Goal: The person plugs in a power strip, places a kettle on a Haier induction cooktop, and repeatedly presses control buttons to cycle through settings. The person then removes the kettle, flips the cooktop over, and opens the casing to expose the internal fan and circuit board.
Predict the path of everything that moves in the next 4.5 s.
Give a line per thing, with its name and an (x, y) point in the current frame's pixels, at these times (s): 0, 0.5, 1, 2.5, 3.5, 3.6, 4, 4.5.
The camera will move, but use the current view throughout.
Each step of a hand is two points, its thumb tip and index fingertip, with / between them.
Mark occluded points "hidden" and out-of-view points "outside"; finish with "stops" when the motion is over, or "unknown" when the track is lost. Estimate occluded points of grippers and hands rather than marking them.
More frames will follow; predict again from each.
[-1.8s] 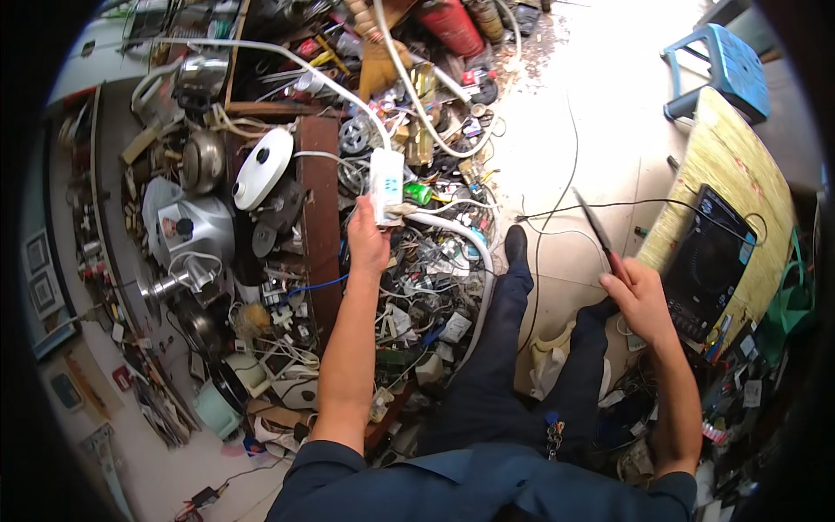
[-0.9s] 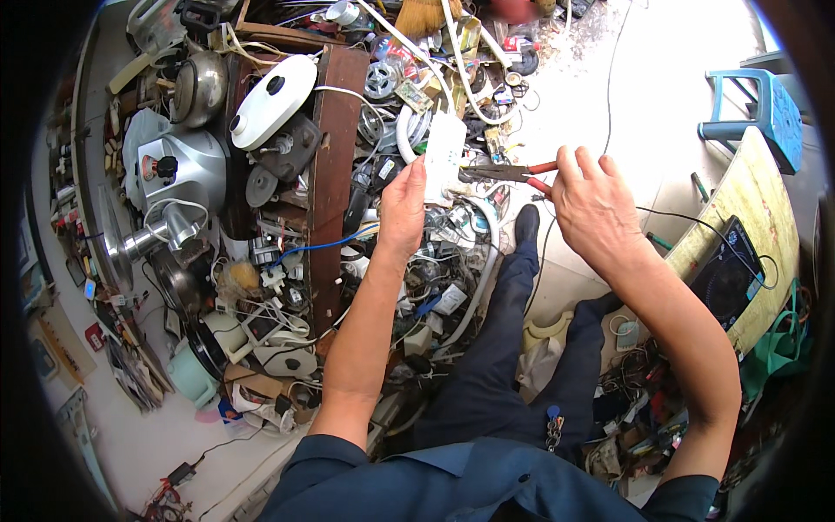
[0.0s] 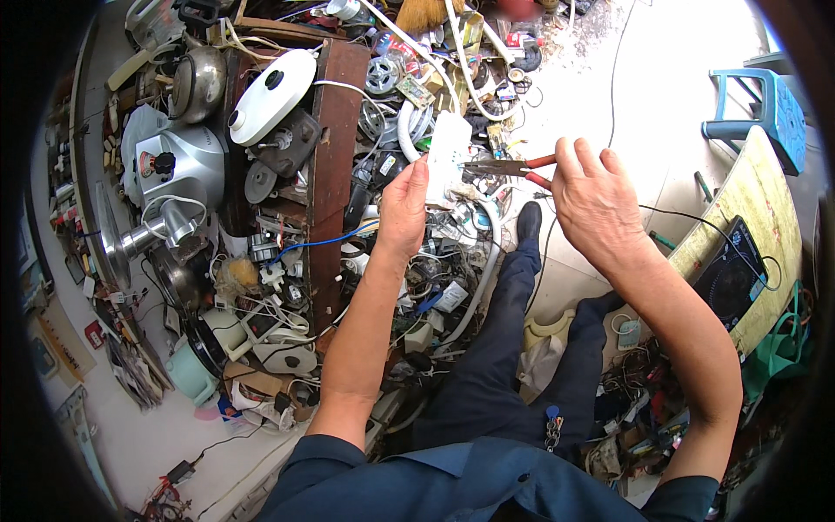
white power strip: (447, 157) (450, 158) (452, 164) (413, 154) (407, 143) (407, 136) (414, 120) hidden
red-handled long-nose pliers: (514, 167) (515, 170) (517, 173) (679, 224) (705, 279) (671, 313) (656, 416) (683, 424)
left hand: (418, 161)/(441, 153) (419, 161)/(445, 155) (430, 160)/(452, 161) (388, 152)/(414, 146) (385, 143)/(409, 139) (387, 137)/(409, 135) (407, 117)/(428, 125) (394, 111)/(409, 121)
right hand: (558, 187)/(569, 178) (560, 189)/(571, 177) (558, 187)/(574, 181) (674, 246)/(670, 245) (693, 292)/(678, 293) (664, 328)/(648, 330) (650, 422)/(637, 418) (683, 422)/(677, 422)

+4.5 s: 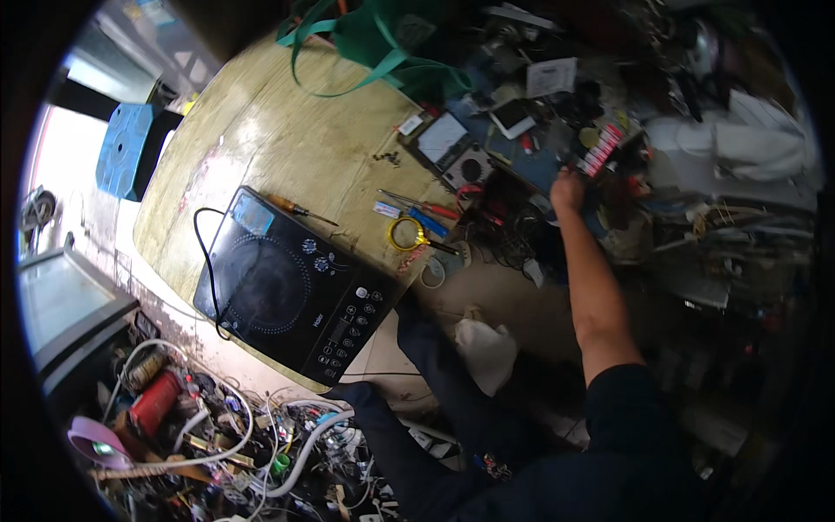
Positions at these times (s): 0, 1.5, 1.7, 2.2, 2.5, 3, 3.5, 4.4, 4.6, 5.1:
white power strip: hidden outside outside (242, 511) (259, 498) (278, 497) (240, 519) outside stops
black power plug with cord: (311, 380) (311, 380) (311, 380) (311, 380) (311, 380) (310, 387) (255, 491) outside outside outside
left hand: outside/(244, 521) (275, 519)/(269, 508) (272, 515)/(268, 505) (265, 510)/(261, 501) (268, 507)/(263, 497) (272, 510)/(264, 497) (271, 508)/(265, 497) (264, 509)/(258, 497) stops
right hand: (564, 164)/(567, 168) (340, 435)/(341, 426) (326, 452)/(325, 444) (320, 396)/(324, 389) (314, 362)/(309, 357) (324, 361)/(323, 359) (280, 461)/(274, 461) (245, 497)/(240, 494) (248, 499)/(245, 493) (253, 500)/(246, 494)

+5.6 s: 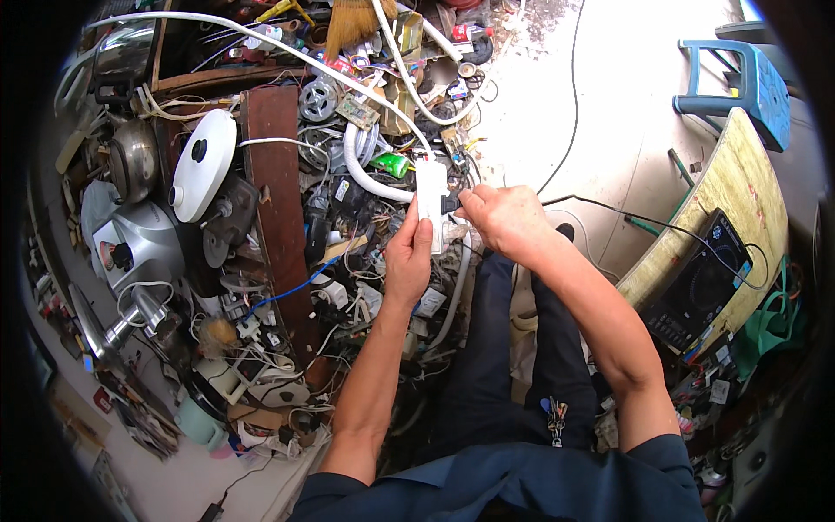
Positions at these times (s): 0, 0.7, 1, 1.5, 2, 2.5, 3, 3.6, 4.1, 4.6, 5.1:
white power strip: (431, 204) (406, 137) (414, 123) hidden hidden hidden (385, 106) stops
black power plug with cord: (449, 204) (422, 134) (428, 119) hidden hidden hidden (407, 103) (407, 103) (407, 103) hidden hidden
round tarnished metal kettle: (133, 161) (133, 161) (133, 161) (124, 178) (121, 202) (84, 273) (716, 400) (678, 376) (180, 220) (66, 91) hidden
steel electric kettle's hinged lid: hidden (103, 59) (103, 59) (103, 59) (103, 59) (103, 59) (103, 59) (103, 59) (103, 59) (99, 60) (92, 91)
left hand: (426, 219)/(419, 193) (414, 151)/(404, 142) (422, 143)/(408, 133) (439, 264)/(444, 257) (439, 307)/(444, 302) (430, 293)/(433, 286) (472, 291)/(475, 281) (297, 209)/(311, 207) (107, 91)/(134, 92) (118, 81)/(141, 70) (119, 88)/(133, 84)
right hand: (460, 213)/(474, 205) (379, 118)/(370, 93) (191, 124)/(194, 110) (108, 171)/(121, 168) (86, 196)/(97, 198) (76, 327)/(88, 307) (676, 448)/(680, 433) (709, 384)/(704, 384) (131, 270)/(210, 224) unknown

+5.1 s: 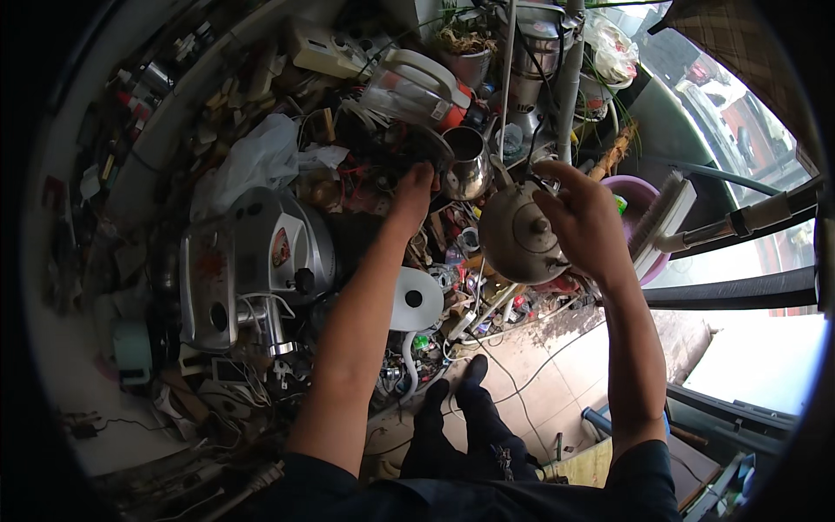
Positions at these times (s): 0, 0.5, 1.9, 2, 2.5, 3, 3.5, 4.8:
round tarnished metal kettle: (527, 232) (519, 209) (527, 206) (525, 206) (524, 208) (528, 207) (527, 204) (538, 237)
right hand: (543, 198)/(539, 184) (511, 142)/(500, 138) (502, 125)/(497, 127) (502, 124)/(497, 126) (503, 125)/(496, 126) (506, 128)/(497, 128) (500, 114)/(497, 114) (555, 233)/(558, 236)

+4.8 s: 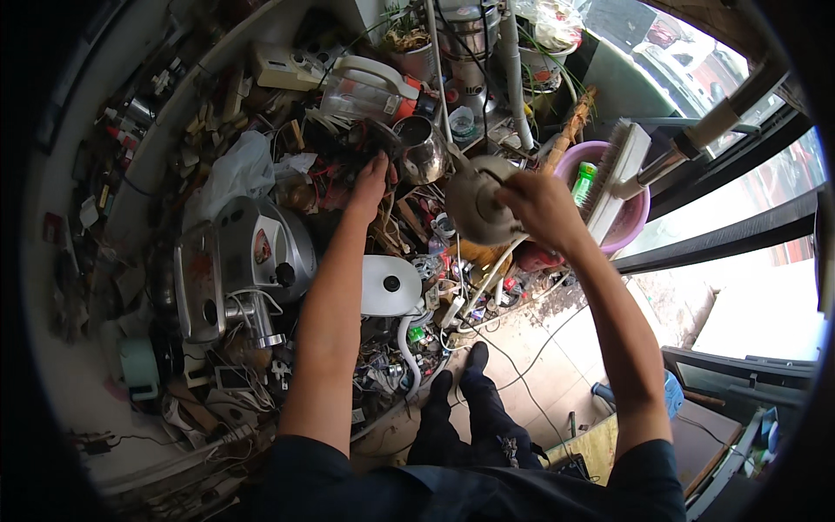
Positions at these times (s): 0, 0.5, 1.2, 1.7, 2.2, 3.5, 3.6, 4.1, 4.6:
round tarnished metal kettle: (485, 200) (565, 408) (540, 500) (556, 495) (567, 495) (561, 499) (561, 499) (561, 499) hidden
steel electric kettle's hinged lid: (381, 136) (402, 150) (437, 173) (437, 173) hidden hidden hidden hidden hidden
left hand: (383, 152)/(391, 170) (392, 117)/(394, 139) (404, 427)/(402, 420) (374, 474)/(377, 466) (408, 516)/(409, 512) (464, 491)/(470, 488) (472, 496)/(477, 492) (517, 471)/(519, 462) (519, 476)/(522, 471)
right hand: (501, 194)/(508, 197) (571, 429)/(575, 428) (548, 517)/(546, 514) (561, 508)/(559, 507) (580, 503)/(579, 500) outside outside (530, 519)/(538, 520) (535, 512)/(547, 511)

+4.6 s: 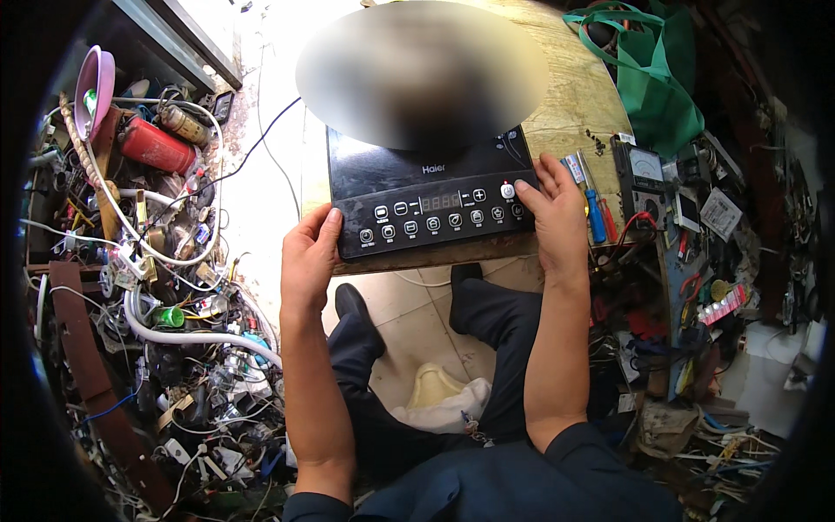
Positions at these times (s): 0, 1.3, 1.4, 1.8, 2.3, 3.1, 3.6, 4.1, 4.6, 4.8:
right hand: (518, 182)/(539, 156) (522, 195)/(546, 161) (518, 198)/(545, 160) (516, 204)/(543, 161) (522, 207)/(545, 163) (517, 204)/(542, 164) (506, 208)/(538, 162) stops

